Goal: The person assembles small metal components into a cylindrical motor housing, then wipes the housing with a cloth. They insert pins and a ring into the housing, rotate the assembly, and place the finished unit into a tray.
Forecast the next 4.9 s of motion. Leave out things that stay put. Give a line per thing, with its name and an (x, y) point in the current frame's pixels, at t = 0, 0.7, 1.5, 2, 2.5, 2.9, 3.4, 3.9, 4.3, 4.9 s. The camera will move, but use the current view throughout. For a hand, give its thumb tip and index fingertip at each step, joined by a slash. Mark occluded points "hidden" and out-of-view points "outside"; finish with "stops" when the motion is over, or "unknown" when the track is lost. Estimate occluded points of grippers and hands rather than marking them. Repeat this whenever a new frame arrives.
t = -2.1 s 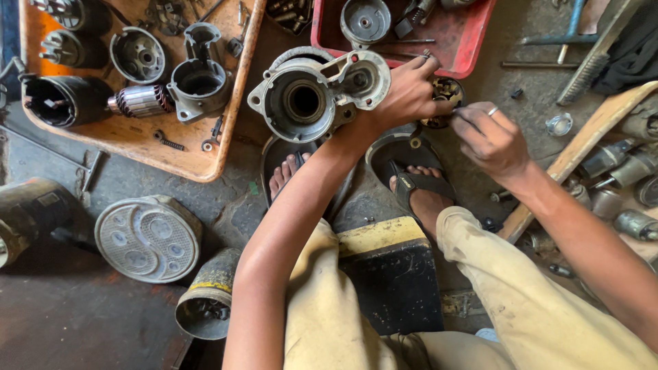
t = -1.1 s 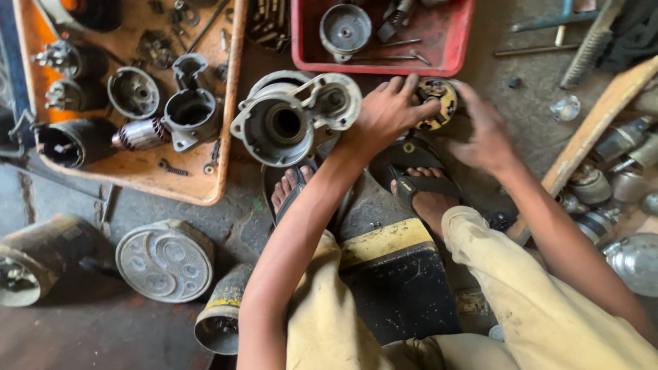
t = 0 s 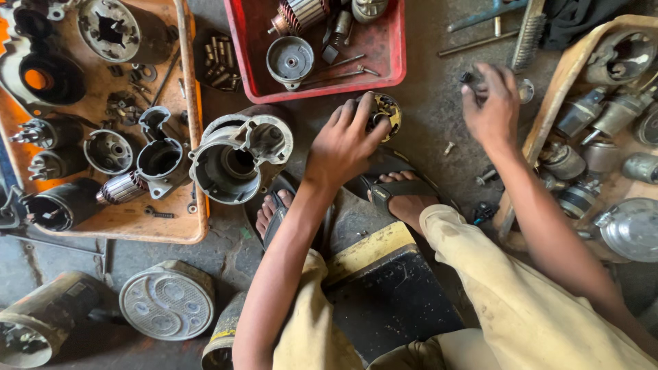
small dark metal component: (468, 77) (437, 108) (401, 144) hidden hidden hidden hidden hidden hidden hidden
left hand: (376, 141)/(387, 117) (375, 153)/(379, 121) (399, 160)/(394, 134) (386, 157)/(378, 142) (386, 152)/(377, 138) (393, 148)/(383, 143) (390, 141)/(376, 140) (390, 138)/(382, 137) (382, 144)/(383, 135) (385, 140)/(385, 132)
right hand: (462, 84)/(474, 61) (436, 119)/(439, 102) (413, 153)/(407, 139) (410, 133)/(410, 120) (397, 125)/(396, 117) (397, 127)/(394, 118) (399, 122)/(399, 116) (404, 118)/(403, 110) (403, 118)/(403, 111) (401, 121)/(400, 116)

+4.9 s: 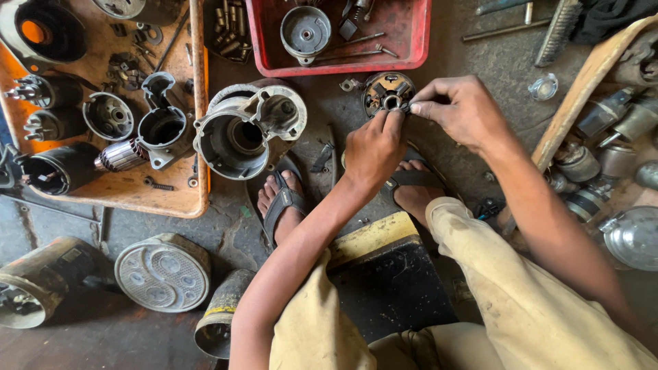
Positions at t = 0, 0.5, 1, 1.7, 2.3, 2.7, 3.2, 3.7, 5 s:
left hand: (396, 127)/(397, 119) (410, 118)/(403, 119) (412, 107)/(405, 109) (388, 122)/(386, 96) (386, 121)/(394, 99) (369, 139)/(397, 104) (384, 108)/(400, 89) (386, 107)/(399, 88) (393, 107)/(398, 91)
right hand: (415, 108)/(414, 103) (419, 125)/(413, 104) (413, 120)/(415, 103) (421, 115)/(410, 104) (427, 118)/(410, 107) (434, 118)/(414, 108) (428, 120)/(410, 110) (422, 118)/(417, 107) (425, 125)/(416, 116)

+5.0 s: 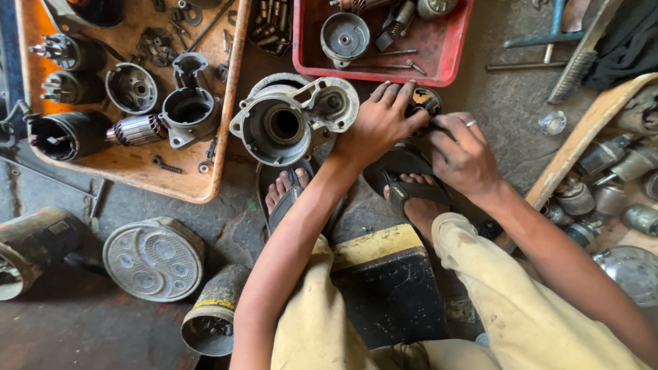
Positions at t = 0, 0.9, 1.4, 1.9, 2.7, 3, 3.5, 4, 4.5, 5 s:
cylindrical motor housing with brush plate: (422, 108) (438, 124) (414, 140) (409, 152) (409, 155) (412, 162) (411, 170) (433, 144) (454, 155) (463, 153)
left hand: (411, 122)/(418, 107) (446, 141)/(432, 87) (384, 101)/(397, 111) (388, 113)/(403, 121) (390, 120)/(405, 131) (393, 123)/(405, 129) (396, 133)/(405, 143) (454, 145)/(425, 100) (449, 166)/(442, 135) (453, 171)/(455, 132)
right hand: (439, 142)/(432, 133) (420, 155)/(447, 103) (422, 144)/(428, 109) (425, 143)/(421, 120) (422, 133)/(405, 99) (423, 148)/(412, 127) (420, 145)/(412, 135) (418, 182)/(433, 121) (424, 186)/(458, 131) (431, 177)/(469, 128)

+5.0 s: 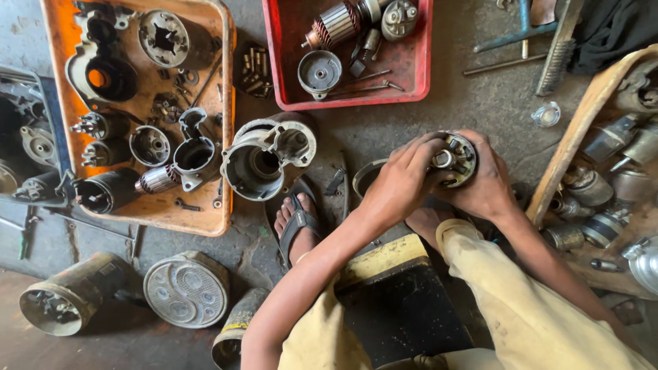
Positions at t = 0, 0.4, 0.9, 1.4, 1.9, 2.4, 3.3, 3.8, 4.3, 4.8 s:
cylindrical motor housing with brush plate: (450, 160) (447, 164) (476, 117) (476, 115) (466, 118) stops
silver cast starter gear housing: (267, 156) (267, 156) (267, 156) (277, 148) (339, 149) (360, 148) (337, 220) stops
clear plastic packet with metal ring: hidden hidden hidden hidden hidden hidden outside (336, 303) (337, 280) (330, 282)
left hand: (446, 178)/(440, 140) (439, 178)/(439, 146) (415, 185)/(436, 165) (321, 175)/(229, 148) (357, 172)/(321, 133) (357, 177)/(329, 133) outside (300, 282)/(320, 277) (331, 312)/(321, 279) (288, 300)/(290, 296)
right hand: (430, 185)/(459, 133) (432, 187)/(457, 135) (448, 140)/(501, 98) (454, 136)/(498, 107) (470, 184)/(475, 179) (534, 138)/(550, 101) outside (353, 334)/(353, 308) (366, 275)/(369, 257) (370, 293)/(378, 280)

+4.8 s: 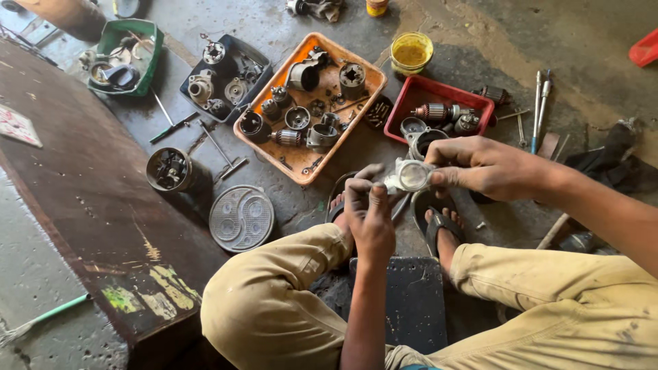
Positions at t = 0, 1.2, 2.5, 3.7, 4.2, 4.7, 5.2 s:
clear plastic packet with metal ring: (410, 176) (417, 178) (426, 180) (435, 176) (432, 200) (465, 210) (444, 208)
left hand: (376, 185)/(374, 188) (388, 195)/(364, 183) (400, 188)/(410, 182) (413, 169)/(415, 169) (416, 182)/(413, 178) (458, 213)/(456, 202) (442, 198)/(444, 200)
right hand: (434, 179)/(437, 181) (434, 159)/(426, 162) (447, 168)/(444, 164) (448, 182)/(446, 178) (437, 196)/(434, 187) (463, 207)/(462, 186) (454, 208)/(467, 206)

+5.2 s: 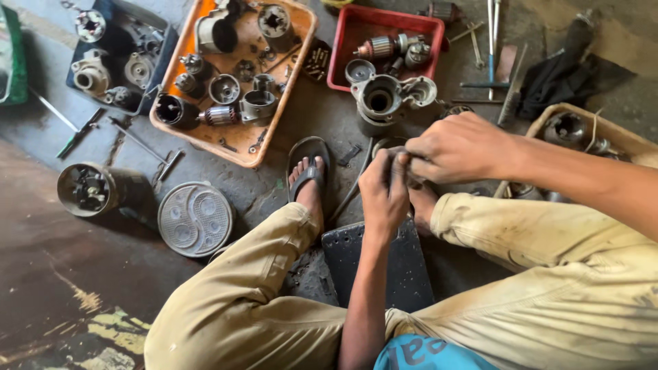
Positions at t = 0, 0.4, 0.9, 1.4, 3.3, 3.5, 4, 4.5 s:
clear plastic packet with metal ring: (407, 164) (406, 169) (404, 174) (424, 157) hidden hidden hidden (424, 103)
left hand: (402, 155)/(405, 157) (393, 151)/(402, 158) (384, 155)/(401, 163) (404, 150)/(410, 149) outside outside outside outside
right hand: (417, 163)/(431, 157) (402, 156)/(420, 156) (403, 151)/(408, 147) (415, 146)/(408, 135) unknown

